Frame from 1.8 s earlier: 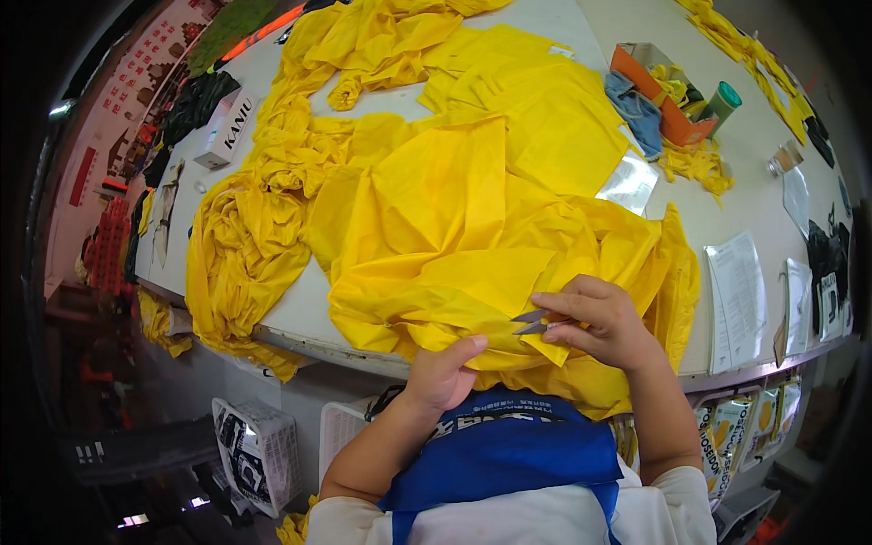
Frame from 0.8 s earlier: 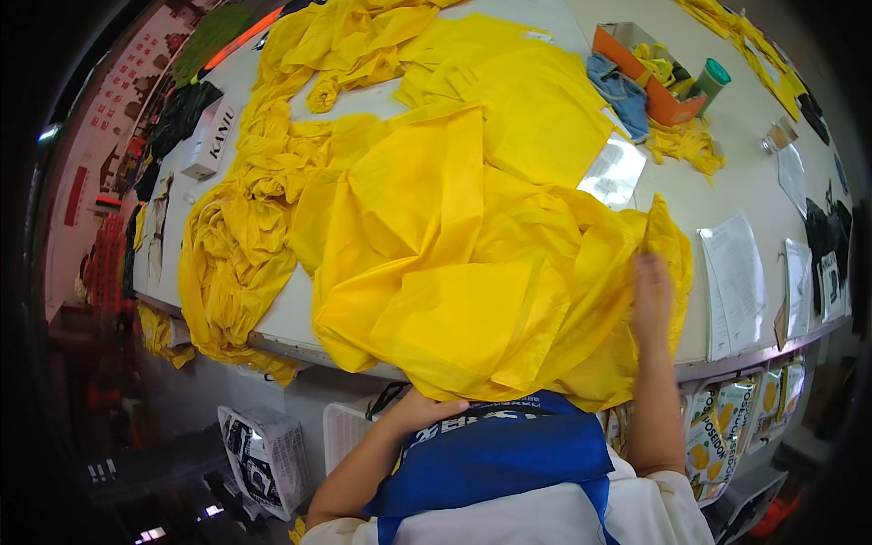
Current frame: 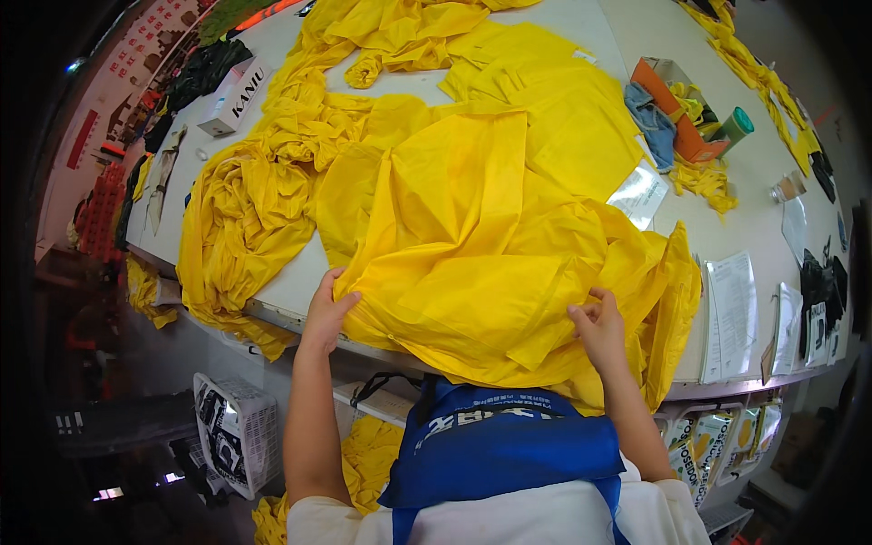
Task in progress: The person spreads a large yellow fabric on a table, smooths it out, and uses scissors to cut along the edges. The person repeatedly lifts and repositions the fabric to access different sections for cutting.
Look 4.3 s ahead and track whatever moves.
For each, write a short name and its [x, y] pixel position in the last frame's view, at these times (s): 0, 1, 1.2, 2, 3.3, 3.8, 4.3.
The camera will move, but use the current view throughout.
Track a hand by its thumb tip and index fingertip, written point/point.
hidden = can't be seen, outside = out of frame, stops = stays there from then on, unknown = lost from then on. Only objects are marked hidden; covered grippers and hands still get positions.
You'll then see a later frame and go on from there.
large yellow fabric garment: [490, 266] [493, 255] [502, 252] [531, 255] [519, 258] stops
small thread scissors: [698, 268] [698, 268] [698, 268] [701, 272] [603, 333] [587, 337] [586, 339]
left hand: [357, 293]/[348, 270] [539, 318]/[539, 288] [552, 304]/[548, 270] [552, 324]/[554, 311] [557, 344]/[556, 329] stops
right hand: [570, 309]/[583, 299] [571, 270]/[578, 259] [582, 306]/[583, 300] [699, 277]/[705, 272] [588, 347]/[598, 323] stops

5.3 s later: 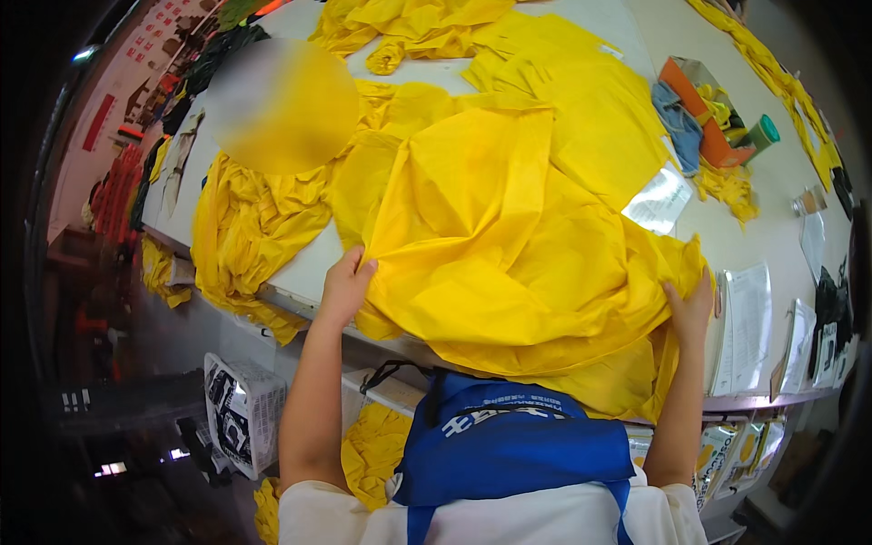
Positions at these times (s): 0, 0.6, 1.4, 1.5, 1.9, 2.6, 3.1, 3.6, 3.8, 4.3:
large yellow fabric garment: [511, 252] [507, 254] [564, 255] [546, 267] [605, 272] [720, 235] [673, 264] [570, 272] [556, 279] [524, 273]
left hand: [376, 265]/[374, 254] [392, 282]/[385, 274] [427, 195]/[426, 182] [471, 131]/[462, 122] unknown
right hand: [679, 287]/[703, 266] [665, 315]/[667, 306] [488, 256]/[480, 268] [532, 243]/[522, 255] [722, 250]/[702, 269] [751, 320]/[733, 334] [689, 363]/[677, 375] [657, 331]/[648, 319] [672, 336]/[662, 325] [600, 346]/[603, 346]

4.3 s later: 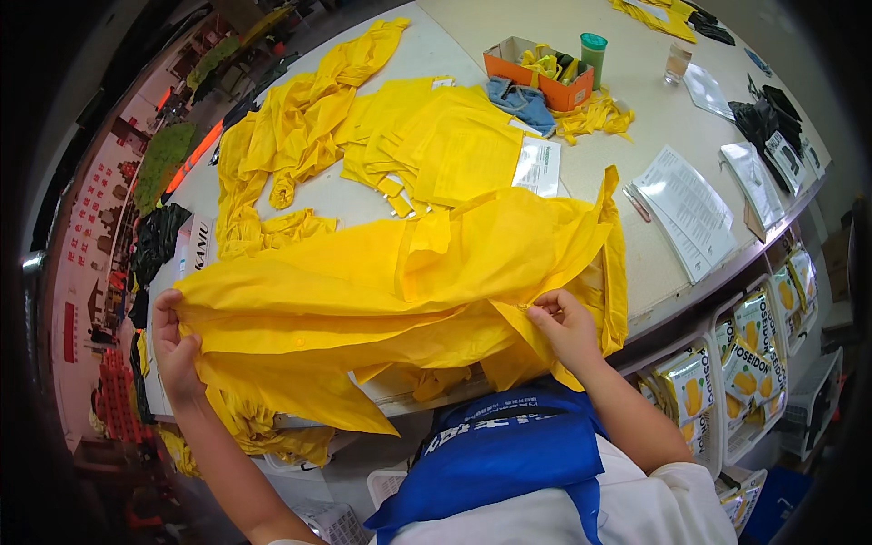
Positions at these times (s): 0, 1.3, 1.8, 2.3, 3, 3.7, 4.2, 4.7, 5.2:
large yellow fabric garment: [409, 293] [432, 309] [434, 318] [446, 316] [458, 311] [440, 309] [438, 315] [446, 304] [439, 308]
left hand: [192, 340]/[179, 291] [280, 349]/[266, 323] [514, 374]/[514, 369] [551, 367]/[557, 352] [556, 341]/[546, 344] [500, 346]/[495, 343] [503, 354]/[495, 350] [439, 381]/[431, 374] [416, 377]/[413, 374]
right hand: [529, 312]/[535, 312] [562, 338]/[568, 340] [563, 346]/[572, 346] [587, 340]/[589, 339] [571, 348]/[563, 338] [571, 323]/[577, 330] [568, 332]/[579, 342] [630, 251]/[635, 249] [495, 341]/[496, 332]

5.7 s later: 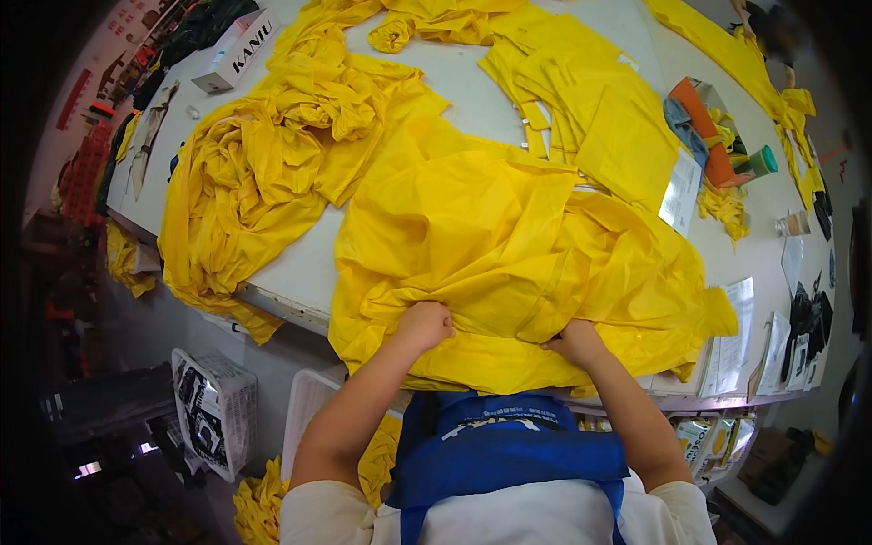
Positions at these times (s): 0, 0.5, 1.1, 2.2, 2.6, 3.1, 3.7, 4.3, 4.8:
large yellow fabric garment: [518, 266] [493, 262] [481, 281] [481, 296] [512, 276] [522, 273] [501, 279] [533, 278] [538, 286]
left hand: [452, 335]/[443, 329] [430, 339]/[420, 331] [383, 347]/[397, 353] [424, 384]/[415, 374] [411, 380]/[404, 360] [418, 373]/[410, 356] [420, 382]/[408, 376] [385, 359]/[374, 341] [319, 358]/[323, 340]
right hand: [545, 348]/[546, 327] [560, 342]/[562, 325] [450, 401]/[427, 393] [440, 394]/[441, 387] [456, 390]/[453, 366] [461, 388]/[457, 365] [436, 386]/[439, 376] [538, 343]/[545, 318] [702, 343]/[700, 329]

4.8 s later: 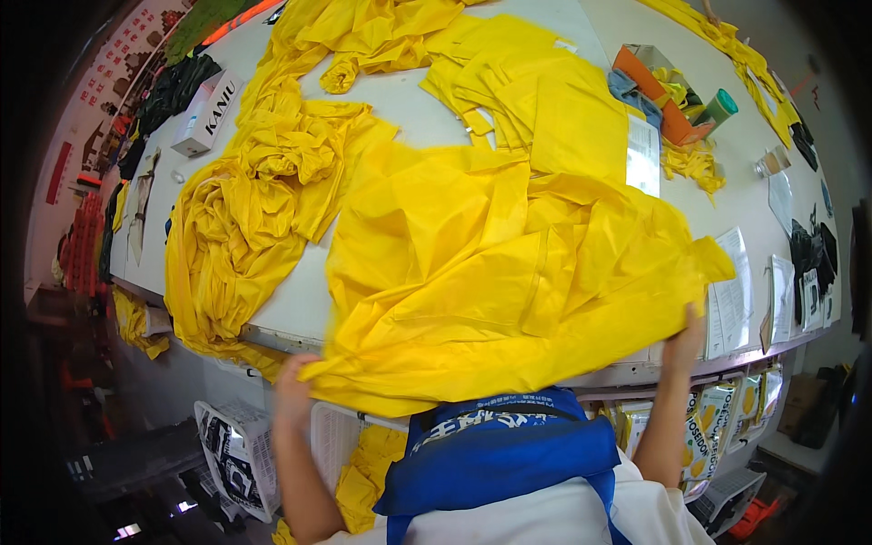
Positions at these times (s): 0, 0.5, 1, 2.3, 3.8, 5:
large yellow fabric garment: [504, 279] [525, 226] [482, 236] [468, 258] [470, 265] [472, 257]
small thread scissors: hidden hidden [693, 264] [693, 264] [548, 209] [533, 192]
left hand: [318, 375]/[320, 358] [358, 207]/[334, 145] [435, 345]/[448, 332] [494, 279]/[483, 239] [487, 238]/[485, 223] [498, 217]/[495, 203]
right hand: [694, 307]/[690, 293] [673, 236]/[681, 214] [494, 244]/[500, 230] [527, 332]/[530, 329] [539, 234]/[544, 233] [525, 212]/[531, 210]

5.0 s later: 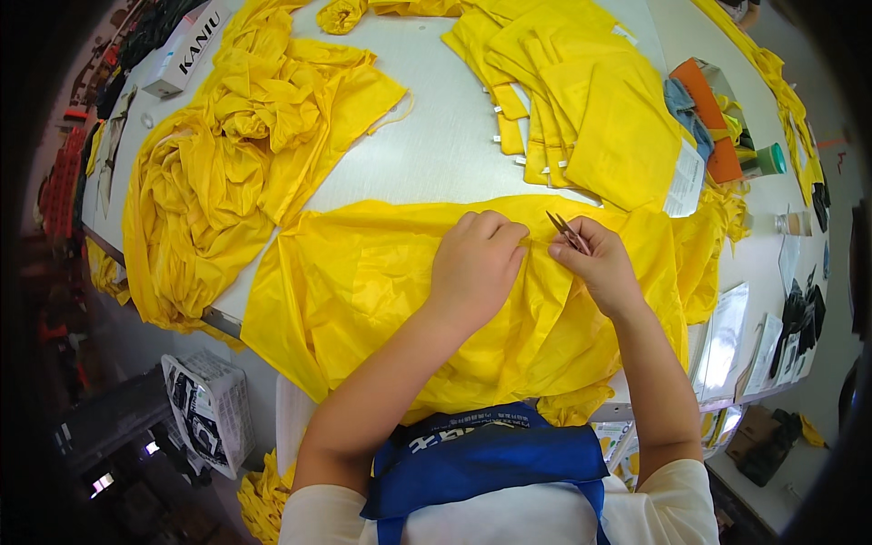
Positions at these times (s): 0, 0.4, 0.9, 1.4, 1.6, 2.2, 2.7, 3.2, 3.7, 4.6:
small thread scissors: [571, 234] [554, 226] [544, 227] [526, 237] [528, 244] [531, 251] [549, 338] [538, 371] [529, 377] [707, 331]
left hand: [517, 252]/[518, 234] [514, 243]/[510, 236] [511, 239]/[506, 230] [476, 270]/[474, 252] [470, 263]/[468, 255] [471, 265]/[469, 257] [498, 387]/[474, 366] [514, 383]/[490, 353] [518, 387]/[493, 357] [300, 361]/[285, 350]
right hand: [550, 249]/[558, 246] [561, 238]/[566, 216] [554, 232]/[555, 214] [540, 246]/[539, 224] [543, 253]/[542, 233] [540, 263]/[546, 243] [551, 355]/[559, 325] [551, 384]/[554, 354] [540, 391]/[543, 365] [715, 323]/[722, 311]

